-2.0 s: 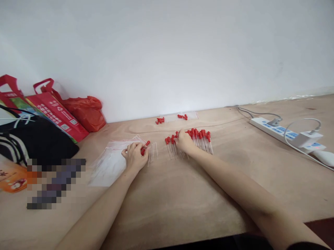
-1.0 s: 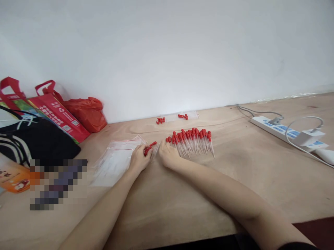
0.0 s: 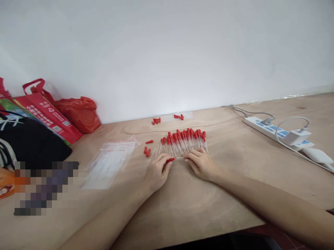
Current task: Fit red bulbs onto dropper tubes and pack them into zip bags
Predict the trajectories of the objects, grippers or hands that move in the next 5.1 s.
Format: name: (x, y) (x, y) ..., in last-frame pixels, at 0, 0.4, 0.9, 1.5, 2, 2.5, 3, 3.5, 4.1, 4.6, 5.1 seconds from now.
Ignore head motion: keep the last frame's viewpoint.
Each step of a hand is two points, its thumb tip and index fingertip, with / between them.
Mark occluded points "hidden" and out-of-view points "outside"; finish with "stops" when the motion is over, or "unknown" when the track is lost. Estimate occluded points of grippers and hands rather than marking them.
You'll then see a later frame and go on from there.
red rubber bulb: (170, 160) (171, 161) (173, 167) (173, 169) (180, 138) hidden hidden hidden hidden hidden hidden
red rubber bulb: (148, 153) (148, 153) (148, 153) (148, 153) (146, 151) (145, 150) (146, 151) (145, 149) (170, 161) (172, 164) (173, 166)
clear dropper tube: (181, 158) (179, 161) (180, 166) (179, 169) (184, 148) hidden hidden hidden hidden hidden hidden
clear dropper tube: hidden hidden hidden hidden hidden hidden hidden (172, 147) (181, 159) (179, 163) (180, 165)
left hand: (171, 163)/(174, 160) (172, 164)/(175, 162) (174, 167)/(176, 170) (175, 169)/(175, 173) (150, 151)/(149, 147) (149, 150)/(149, 149) (150, 152)/(150, 150) (149, 150)/(150, 148) (170, 163)/(174, 153) (173, 165)/(177, 165) (175, 167)/(177, 170)
right hand: (187, 160)/(184, 160) (184, 163)/(182, 164) (185, 165)/(185, 166) (180, 168)/(182, 170) (184, 145)/(182, 143) (166, 145)/(167, 144) (158, 153)/(161, 153) (175, 150)/(177, 151) (188, 161)/(181, 160) (187, 163)/(179, 161) (186, 164)/(182, 166)

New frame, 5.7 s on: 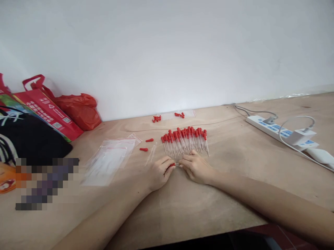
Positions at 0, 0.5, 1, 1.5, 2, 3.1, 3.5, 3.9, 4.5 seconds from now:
red rubber bulb: (171, 166) (176, 134) hidden hidden hidden hidden hidden hidden hidden
red rubber bulb: (144, 149) (144, 149) (143, 149) (142, 150) (148, 150) (172, 164) (172, 165) (171, 167) (177, 138)
clear dropper tube: (177, 165) (177, 144) hidden hidden hidden hidden hidden hidden hidden
clear dropper tube: (154, 152) (154, 152) (161, 151) (168, 149) (176, 147) (179, 163) (179, 164) (178, 166) (185, 145)
left hand: (174, 166)/(176, 169) (144, 148)/(147, 146) (145, 150)/(148, 148) (150, 150)/(147, 151) (152, 151)/(154, 147) (174, 167)/(176, 168) (175, 167)/(176, 169) (175, 169)/(175, 171) (160, 154)/(158, 150)
right hand: (181, 165)/(180, 168) (176, 144)/(174, 138) (160, 145)/(161, 143) (156, 151)/(156, 154) (177, 150)/(175, 149) (187, 161)/(180, 162) (186, 163)/(182, 164) (183, 165)/(182, 169) (187, 147)/(185, 149)

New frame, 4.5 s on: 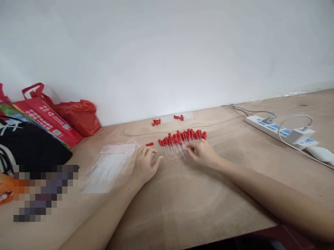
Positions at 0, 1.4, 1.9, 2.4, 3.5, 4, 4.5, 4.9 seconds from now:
red rubber bulb: (150, 144) (148, 146) (189, 160) (184, 161) (184, 163) (184, 165) (183, 164) (186, 159)
clear dropper tube: hidden (142, 151) (171, 161) (175, 162) (178, 164) (178, 165) (177, 164) (177, 162)
left hand: (161, 158)/(158, 154) (139, 154)/(140, 154) (164, 163)/(167, 164) (169, 165)/(173, 165) (169, 167)/(178, 163) (169, 168)/(178, 164) (171, 168)/(178, 165) (173, 164)/(176, 163)
right hand: (187, 150)/(186, 152) (152, 144)/(152, 145) (193, 162)/(185, 160) (186, 163)/(182, 163) (184, 164)/(180, 164) (183, 167)/(180, 166) (180, 167)/(180, 166) (183, 162)/(182, 161)

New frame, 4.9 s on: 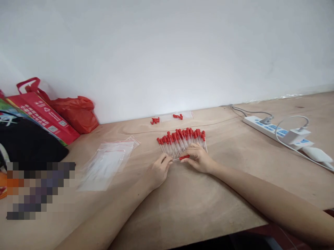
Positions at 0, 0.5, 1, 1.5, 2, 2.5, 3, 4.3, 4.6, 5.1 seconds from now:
red rubber bulb: (184, 158) (150, 139) (157, 141) stops
clear dropper tube: (175, 160) (147, 147) (158, 150) stops
clear zip bag: (102, 169) (102, 169) (102, 169) (102, 169) (104, 167) (113, 156) (182, 162) (180, 173) (184, 173) (185, 174)
left hand: (171, 163)/(174, 162) (148, 147)/(149, 149) (159, 146)/(157, 146) (155, 147)/(153, 146) (122, 157)/(111, 160) (127, 149)/(132, 151) (176, 158)/(173, 156) (175, 180)/(181, 178) (175, 183)/(177, 181) (158, 154)/(158, 157)
right hand: (181, 161)/(180, 159) (191, 149)/(190, 138) (190, 153)/(187, 146) (191, 155)/(189, 154) (189, 162)/(187, 163) (188, 162)/(186, 162) (189, 153)/(184, 151) (185, 186)/(178, 161) (190, 194)/(178, 159) (189, 189)/(179, 159)

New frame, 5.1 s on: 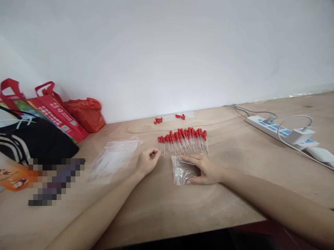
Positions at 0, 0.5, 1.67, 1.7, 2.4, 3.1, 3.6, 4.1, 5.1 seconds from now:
red rubber bulb: (159, 140) (159, 140) (173, 170) (173, 171) (169, 170) (174, 170) stops
clear dropper tube: (160, 149) (155, 150) (184, 172) (185, 173) (180, 170) (185, 170) stops
dropper with red bulb: (162, 144) (162, 144) (162, 144) (162, 144) (162, 144) (162, 144) (158, 143) (145, 157) (163, 168)
left hand: (160, 152)/(161, 155) (160, 132)/(158, 131) (172, 173)/(172, 170) (172, 174)/(173, 171) (166, 171)/(169, 171) (162, 162)/(164, 161) (161, 141)/(159, 137) (145, 154)/(143, 152) (158, 170)/(161, 163)
right hand: (189, 185)/(181, 157) (187, 184)/(179, 158) (183, 184)/(176, 158) (183, 184)/(175, 158) (192, 184)/(182, 160) (189, 179)/(182, 162) stops

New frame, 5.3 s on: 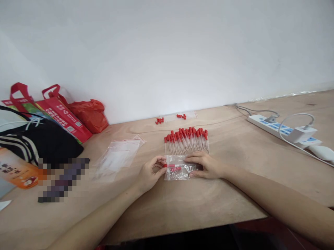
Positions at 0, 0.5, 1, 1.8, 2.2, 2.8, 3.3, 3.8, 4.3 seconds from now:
clear zip bag: (182, 167) (180, 165) (177, 161) (173, 151) (174, 156) (177, 158) stops
dropper with red bulb: (174, 166) (178, 162) (177, 158) (174, 150) (174, 152) (175, 154) (175, 157) hidden hidden
dropper with red bulb: (165, 144) (165, 144) (165, 143) (161, 138) (146, 143) (146, 152) (158, 155) (159, 157) (166, 156)
left hand: (166, 169)/(166, 161) (168, 164)/(166, 159) (165, 143)/(164, 143) (161, 136)/(159, 133) (146, 141)/(136, 132) (147, 150)/(139, 145) (161, 154)/(156, 150) (161, 154)/(154, 156) (167, 157)/(162, 156)
right hand: (191, 178)/(183, 162) (188, 172)/(180, 161) (186, 162)/(180, 157) (180, 153)/(175, 148) (183, 162)/(176, 154) (187, 165)/(180, 158) stops

